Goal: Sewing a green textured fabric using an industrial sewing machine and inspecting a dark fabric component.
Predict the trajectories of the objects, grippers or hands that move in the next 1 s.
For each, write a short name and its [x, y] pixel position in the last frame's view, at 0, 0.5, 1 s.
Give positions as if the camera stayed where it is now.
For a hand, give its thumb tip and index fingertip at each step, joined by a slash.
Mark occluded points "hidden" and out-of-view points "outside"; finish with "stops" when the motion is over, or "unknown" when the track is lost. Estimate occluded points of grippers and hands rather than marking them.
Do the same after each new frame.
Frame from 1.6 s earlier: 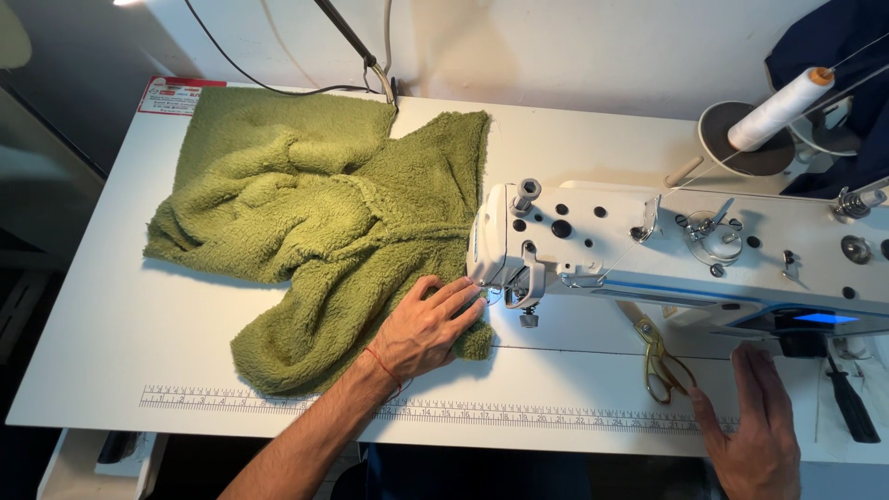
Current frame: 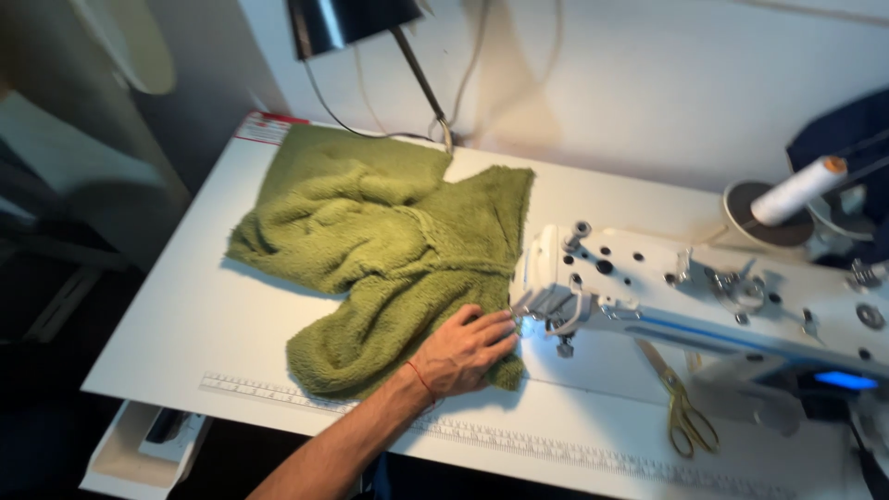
left hand: [486, 369]/[511, 335] [481, 391]/[512, 353] [510, 332]/[509, 310]

